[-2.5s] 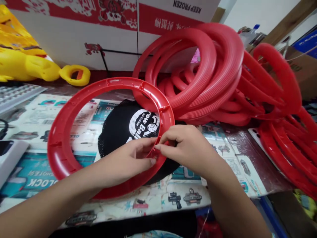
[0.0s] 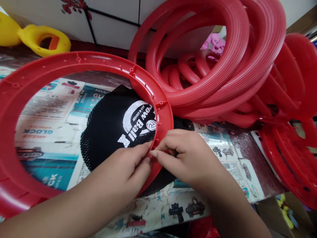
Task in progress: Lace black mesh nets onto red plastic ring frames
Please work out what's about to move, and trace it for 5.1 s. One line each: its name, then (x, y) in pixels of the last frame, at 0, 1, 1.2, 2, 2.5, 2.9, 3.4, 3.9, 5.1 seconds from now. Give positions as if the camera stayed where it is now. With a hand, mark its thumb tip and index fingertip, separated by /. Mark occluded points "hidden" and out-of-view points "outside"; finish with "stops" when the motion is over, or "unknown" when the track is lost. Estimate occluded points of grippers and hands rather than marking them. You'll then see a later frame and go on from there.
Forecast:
red plastic ring frame: (79, 136) (88, 134) (86, 139) (80, 151) (95, 135) (92, 136) (88, 138) (83, 140) (96, 129)
left hand: (155, 153)/(160, 157) (151, 161)/(155, 138) (151, 165)/(159, 142) (146, 168)/(144, 170) (155, 164)/(157, 152) (144, 160)/(152, 151) (147, 156)/(143, 167) (138, 166)/(139, 169) (134, 164)/(141, 168)
right hand: (155, 150)/(165, 160) (167, 145)/(158, 150) (161, 143)/(158, 148) (152, 154)/(157, 155) (156, 154)/(160, 159) (162, 149)/(162, 156) (154, 147)/(160, 155) (168, 153)/(164, 160) (155, 155)/(159, 160)

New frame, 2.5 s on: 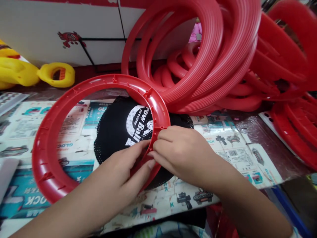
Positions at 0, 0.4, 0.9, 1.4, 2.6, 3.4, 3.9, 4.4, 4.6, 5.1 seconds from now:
red plastic ring frame: (101, 140) (99, 141) (97, 143) (93, 146) (103, 135) (99, 119) (82, 153) (96, 157) (95, 156) (94, 161)
left hand: (155, 158)/(158, 148) (146, 156)/(154, 148) (148, 152)/(147, 163) (142, 162)/(144, 164) (138, 161)/(146, 164) unknown
right hand: (155, 149)/(160, 153) (157, 143)/(160, 150) (153, 143)/(160, 150) (166, 146)/(163, 153) (155, 150)/(160, 154) (165, 133)/(160, 145) (155, 141)/(157, 142) (156, 152)/(160, 152) (156, 156)/(163, 157) (156, 168)/(165, 173)

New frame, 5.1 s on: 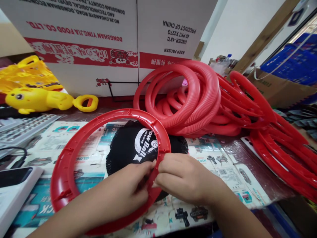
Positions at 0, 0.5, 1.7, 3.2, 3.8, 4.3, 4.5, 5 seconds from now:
red plastic ring frame: (110, 170) (109, 171) (102, 174) (100, 173) stops
left hand: (148, 186)/(150, 186) (146, 183)/(154, 181) (146, 179)/(151, 180) (142, 179)/(142, 188) (142, 178)/(147, 177) (141, 179)/(146, 171) (141, 180)/(144, 178) (141, 181)/(145, 179)
right hand: (157, 174)/(163, 181) (153, 170)/(159, 170) (155, 166)/(156, 169) (156, 169)/(159, 175) (155, 168)/(160, 169) (153, 163)/(153, 165) stops

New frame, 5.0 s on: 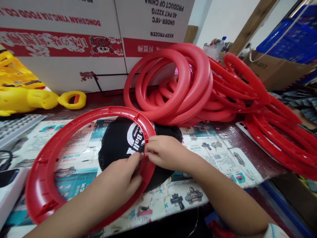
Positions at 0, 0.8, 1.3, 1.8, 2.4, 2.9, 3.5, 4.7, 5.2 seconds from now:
red plastic ring frame: (91, 169) (92, 171) (92, 175) (95, 159) (106, 146) (100, 152) (99, 151) (96, 155) (96, 160)
left hand: (136, 171)/(140, 169) (135, 174)/(140, 173) (148, 161)/(146, 165) (132, 162)/(135, 166) (132, 168)/(134, 170) (141, 160)/(145, 165) (139, 164)/(136, 169) (135, 169)/(146, 162) (139, 165)/(148, 162)
right hand: (148, 152)/(148, 156) (149, 142)/(149, 145) (148, 146)/(149, 147) (145, 154)/(147, 157) (150, 146)/(153, 150) (147, 153)/(153, 156) (145, 156)/(150, 158) (144, 150)/(146, 152) (145, 150)/(147, 153)

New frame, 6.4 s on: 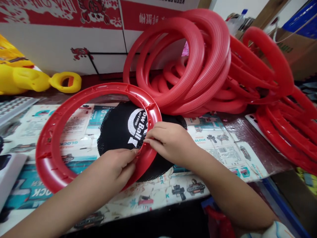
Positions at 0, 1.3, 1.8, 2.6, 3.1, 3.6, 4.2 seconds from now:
red plastic ring frame: (99, 139) (94, 147) (93, 148) (94, 146) (90, 150) (114, 128) (110, 125)
left hand: (135, 160)/(135, 170) (134, 158)/(135, 160) (136, 159)/(141, 151) (139, 156)/(137, 157) (138, 151)/(141, 150) (132, 154)/(145, 145) (137, 151)/(147, 145)
right hand: (147, 137)/(148, 141) (146, 137)/(146, 139) (149, 140)/(151, 144) (148, 142)/(148, 146) (145, 145)/(147, 148) (151, 144)/(154, 147) (153, 134)/(153, 139)

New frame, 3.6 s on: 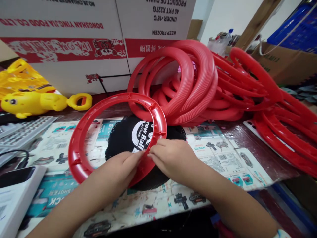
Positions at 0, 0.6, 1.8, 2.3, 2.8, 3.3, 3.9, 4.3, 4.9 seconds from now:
red plastic ring frame: (118, 140) (115, 137) (114, 137) (116, 137) (111, 141) (109, 145) (108, 146) (105, 147) (103, 149)
left hand: (134, 163)/(146, 154) (138, 160)/(148, 154) (134, 155)/(139, 151) (139, 158)/(142, 157) (137, 159)/(139, 164) (138, 158)/(139, 167) (138, 160)/(145, 151) (134, 162)/(142, 147) (132, 168)/(149, 149)
right hand: (151, 153)/(154, 156) (152, 144)/(153, 148) (151, 142)/(151, 143) (152, 140)/(154, 145) (152, 145)/(154, 148) (150, 138)/(152, 142) (151, 140)/(151, 144) stops

